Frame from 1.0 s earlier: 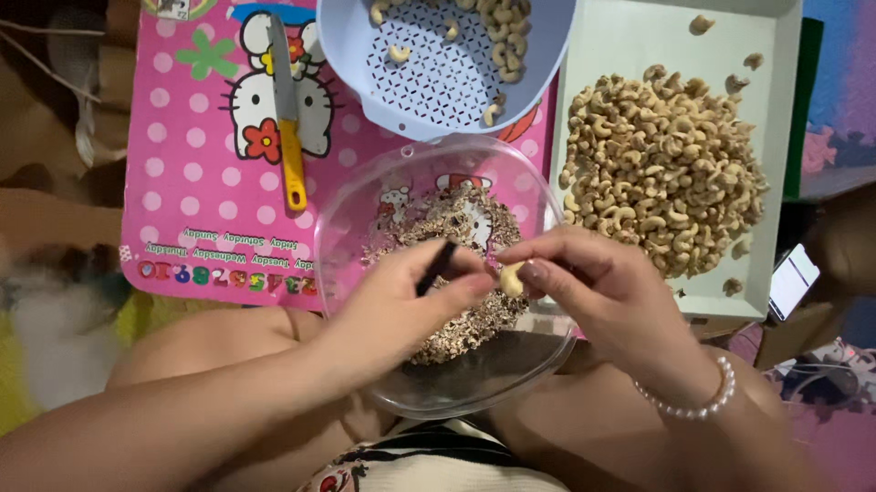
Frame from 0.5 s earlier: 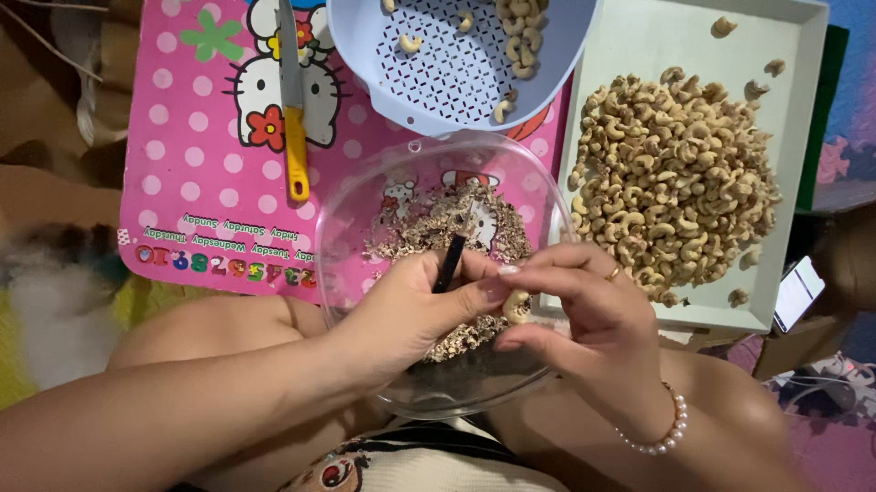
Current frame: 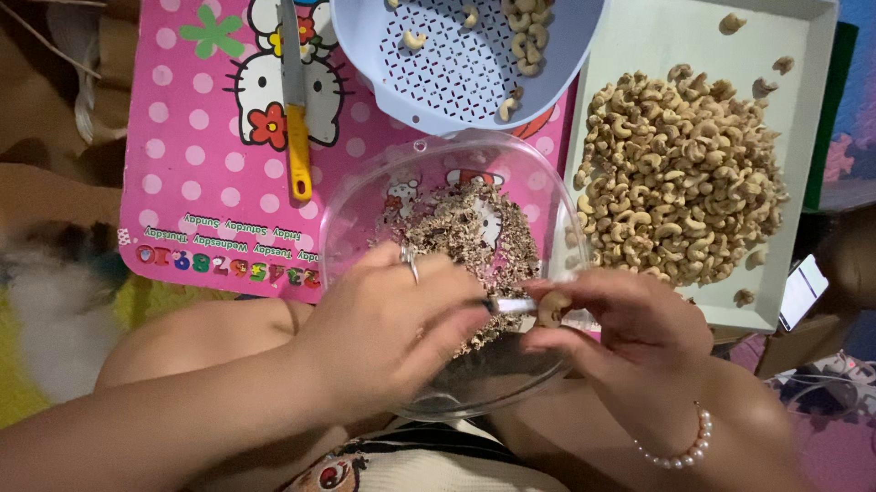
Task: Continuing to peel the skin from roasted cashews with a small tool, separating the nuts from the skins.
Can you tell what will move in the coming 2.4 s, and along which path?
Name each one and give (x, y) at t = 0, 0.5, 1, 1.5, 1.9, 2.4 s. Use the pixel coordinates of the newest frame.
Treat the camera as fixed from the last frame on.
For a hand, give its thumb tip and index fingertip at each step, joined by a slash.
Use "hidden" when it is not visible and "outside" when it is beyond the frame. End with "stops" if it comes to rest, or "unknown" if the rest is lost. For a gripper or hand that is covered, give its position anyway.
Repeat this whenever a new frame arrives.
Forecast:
small black-handled peeling knife: (490, 306) (493, 322) (496, 331) (493, 333) (491, 332) (485, 332)
single roasted cashew: (552, 307) (528, 313) (530, 318) (527, 321) (524, 323) (515, 323)
left hand: (483, 320)/(475, 318) (488, 330)/(482, 315) (489, 344)/(477, 332) (483, 344)/(466, 352) stops
right hand: (526, 347)/(561, 293) (511, 339)/(531, 301) (511, 344)/(535, 296) (505, 347)/(526, 306) (504, 343)/(528, 304) (505, 339)/(525, 310)

